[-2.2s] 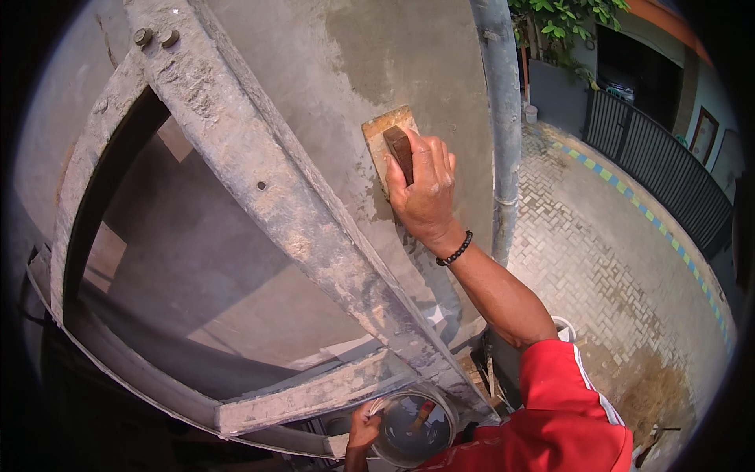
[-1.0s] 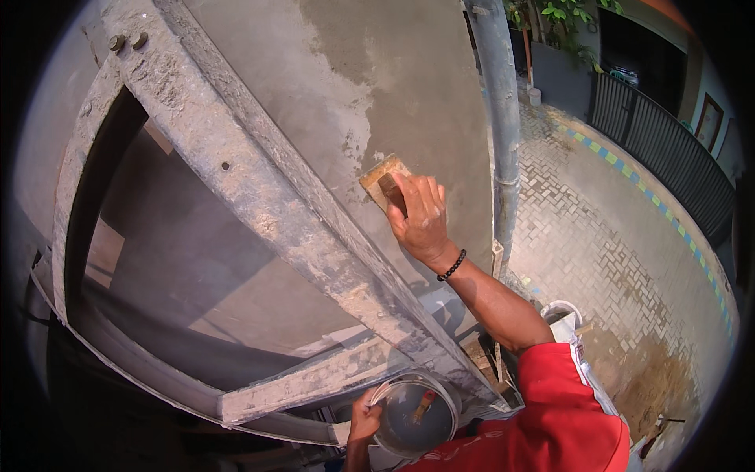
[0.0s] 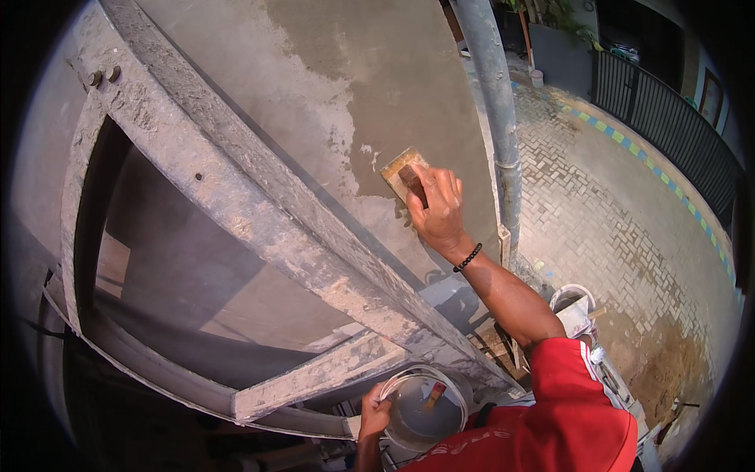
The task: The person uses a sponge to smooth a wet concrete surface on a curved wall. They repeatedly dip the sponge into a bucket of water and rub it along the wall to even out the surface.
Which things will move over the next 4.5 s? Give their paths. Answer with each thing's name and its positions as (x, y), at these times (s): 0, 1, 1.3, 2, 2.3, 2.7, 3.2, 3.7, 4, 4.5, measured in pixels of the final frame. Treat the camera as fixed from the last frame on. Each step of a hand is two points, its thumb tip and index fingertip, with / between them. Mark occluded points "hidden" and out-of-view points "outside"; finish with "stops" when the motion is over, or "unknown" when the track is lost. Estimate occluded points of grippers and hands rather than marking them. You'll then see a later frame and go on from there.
wooden-handled sponge float: (409, 177) (413, 133) (379, 137) (379, 188) (374, 214) (372, 111) (398, 192) (437, 195) (435, 210) (417, 166)
right hand: (406, 204)/(403, 173) (404, 150)/(418, 113) (382, 164)/(384, 128) (382, 185)/(385, 155) (384, 218)/(381, 191) (376, 127)/(382, 97) (408, 196)/(403, 170) (427, 202)/(432, 179) (428, 215)/(432, 193) (419, 186)/(428, 157)

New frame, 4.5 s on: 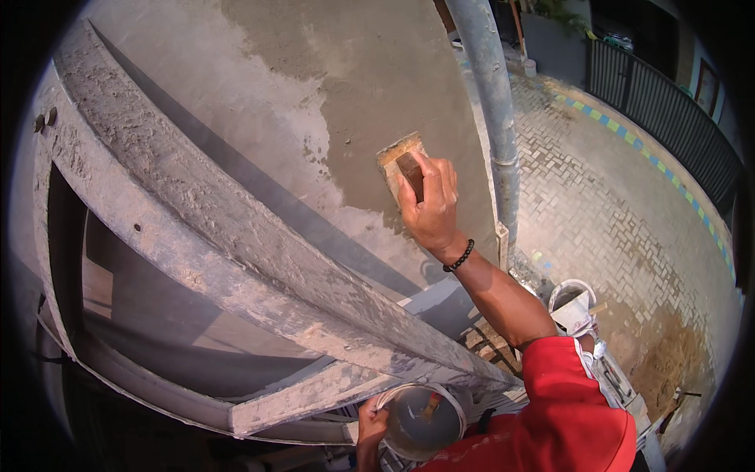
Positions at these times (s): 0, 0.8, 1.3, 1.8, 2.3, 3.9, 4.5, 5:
wooden-handled sponge float: (406, 169) (446, 107) (448, 102) (469, 126) (454, 176) (453, 432) (445, 400) (489, 390)
right hand: (409, 191)/(417, 159) (438, 125)/(452, 93) (442, 125)/(450, 92) (465, 136)/(472, 107) (453, 188)/(449, 162) (464, 433)/(441, 416) (452, 417)/(450, 411) (487, 394)/(462, 363)

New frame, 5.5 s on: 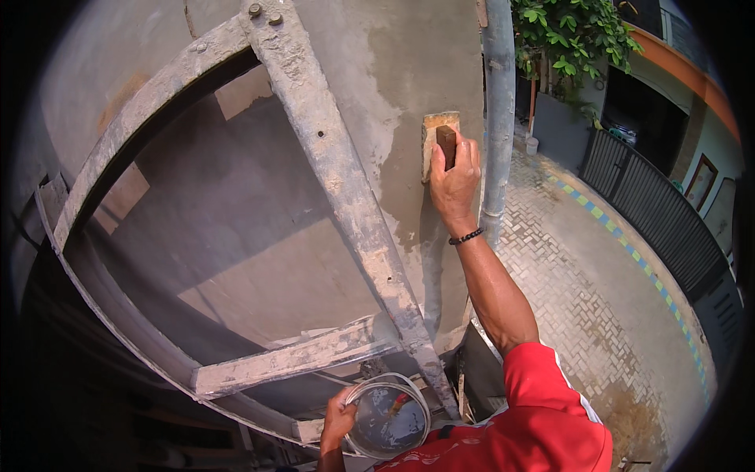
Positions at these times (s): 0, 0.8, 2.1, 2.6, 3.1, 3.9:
wooden-handled sponge float: (442, 145) (451, 146) (422, 183) (452, 154) (454, 178) (427, 204)
right hand: (438, 151)/(450, 128) (445, 154)/(457, 127) (427, 203)/(429, 175) (454, 169)/(458, 142) (455, 189)/(459, 162) (429, 217)/(425, 194)

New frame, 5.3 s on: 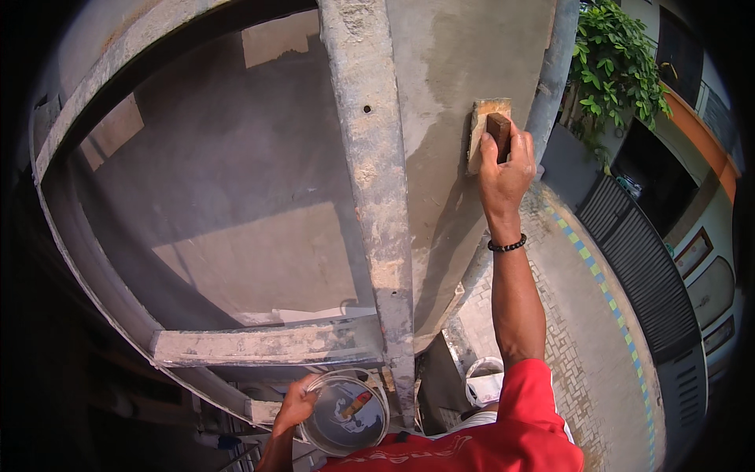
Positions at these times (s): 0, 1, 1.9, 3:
wooden-handled sponge float: (492, 135) (480, 135) (442, 291) (345, 416)
right hand: (484, 146)/(497, 120) (480, 143)/(490, 120) (439, 296)/(448, 280) (345, 420)/(332, 410)

